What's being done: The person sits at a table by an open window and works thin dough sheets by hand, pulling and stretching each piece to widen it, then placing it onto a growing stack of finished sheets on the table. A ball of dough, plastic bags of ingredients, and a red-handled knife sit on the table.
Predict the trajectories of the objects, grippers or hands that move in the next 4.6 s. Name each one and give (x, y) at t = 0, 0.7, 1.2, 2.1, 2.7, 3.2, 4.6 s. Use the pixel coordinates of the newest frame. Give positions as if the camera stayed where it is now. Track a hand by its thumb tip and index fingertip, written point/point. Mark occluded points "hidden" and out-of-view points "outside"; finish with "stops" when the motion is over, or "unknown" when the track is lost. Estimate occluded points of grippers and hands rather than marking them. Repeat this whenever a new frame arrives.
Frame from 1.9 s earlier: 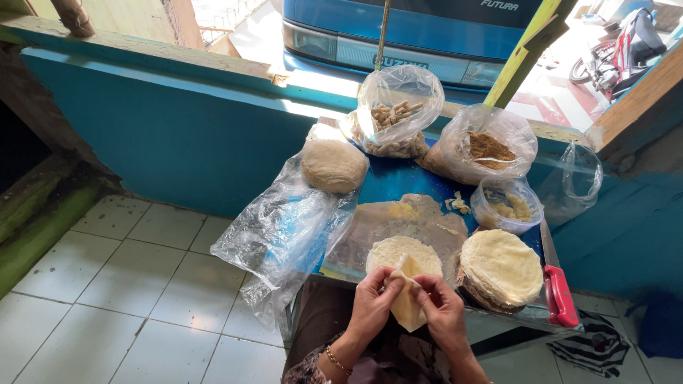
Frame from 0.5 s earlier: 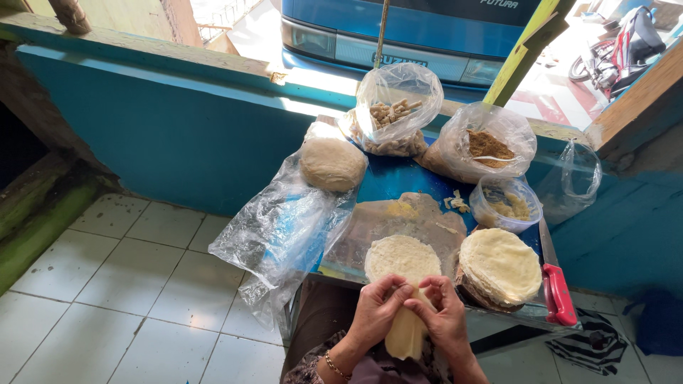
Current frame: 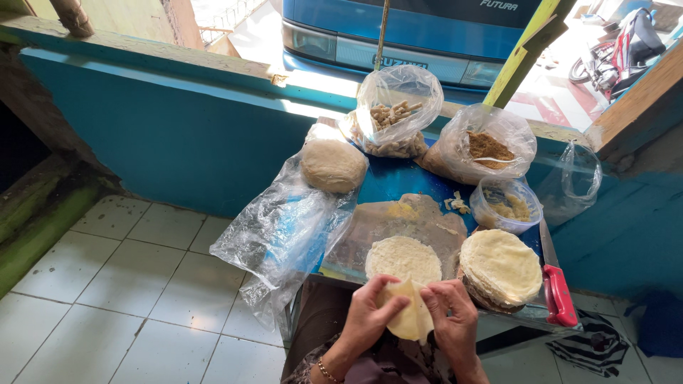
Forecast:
thin round dough sheet: (420, 311) (442, 300) (469, 314) (491, 254) (497, 262) stops
layered round dough sheet: (406, 310) (392, 295) (344, 288) (341, 291) (348, 295) (369, 299) (414, 313)
left hand: (404, 298)/(399, 288) (377, 286)/(378, 282) (344, 273)/(345, 267) (342, 278)/(343, 270) (352, 280)/(353, 273) (375, 285)/(377, 279) (418, 300)/(419, 278)
right hand: (425, 294)/(429, 290) (462, 278)/(457, 278) (492, 297)/(479, 284) (485, 275)/(489, 258) (487, 293)/(491, 281) (483, 290)/(490, 274) (431, 293)/(421, 284)

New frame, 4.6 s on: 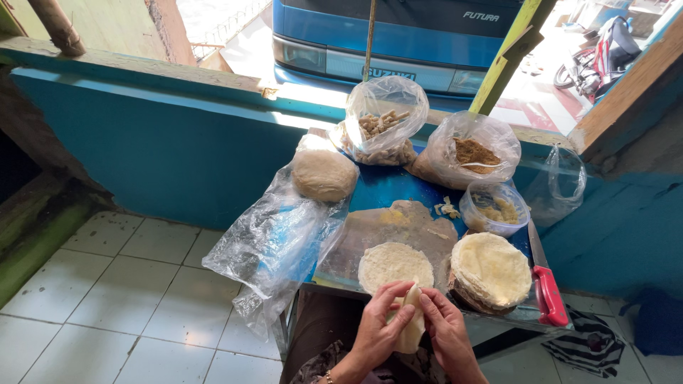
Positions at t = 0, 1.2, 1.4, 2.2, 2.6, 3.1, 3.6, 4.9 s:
layered round dough sheet: (410, 319) (409, 320) (409, 321) (412, 335) (423, 323) (423, 317) (422, 318) (397, 278)
left hand: (412, 306)/(413, 284) (397, 303)/(420, 285) (391, 301)/(419, 290) (391, 304)/(412, 301) (389, 316)/(400, 309) (378, 308)/(393, 296) (396, 319)/(399, 300) (385, 308)/(386, 295)
right hand: (426, 299)/(416, 290) (423, 319)/(419, 304) (444, 310)/(451, 289) (433, 311)/(427, 304) (455, 303)/(448, 300) (457, 293)/(448, 290) (450, 291)/(441, 286) (409, 297)/(409, 289)

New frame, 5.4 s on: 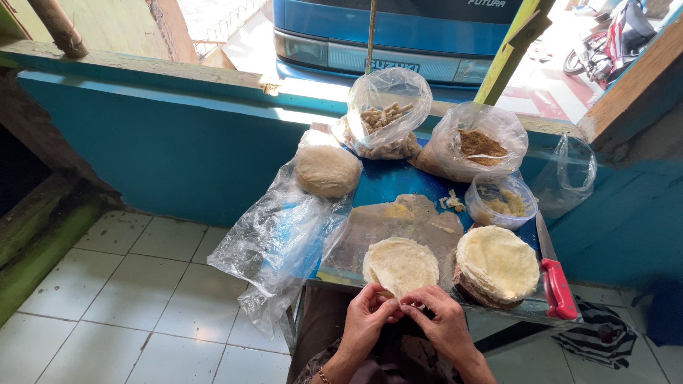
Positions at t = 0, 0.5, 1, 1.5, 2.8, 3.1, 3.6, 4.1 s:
layered round dough sheet: (402, 269) (402, 266) (403, 266) (402, 267) (402, 283) (410, 305) (419, 316) (402, 314)
left hand: (395, 300)/(393, 291) (386, 291)/(391, 295) (386, 290)/(393, 296) (387, 292)/(391, 297) (391, 281)/(390, 284) (406, 305)/(402, 305) (404, 305)/(400, 295) (394, 294)/(401, 293)
right hand: (406, 308)/(407, 299) (397, 294)/(397, 288) (396, 297)/(399, 289) (397, 297)/(398, 289) (421, 281)/(417, 280) (413, 302)/(421, 301) (420, 303)/(428, 304) (419, 299)/(416, 285)

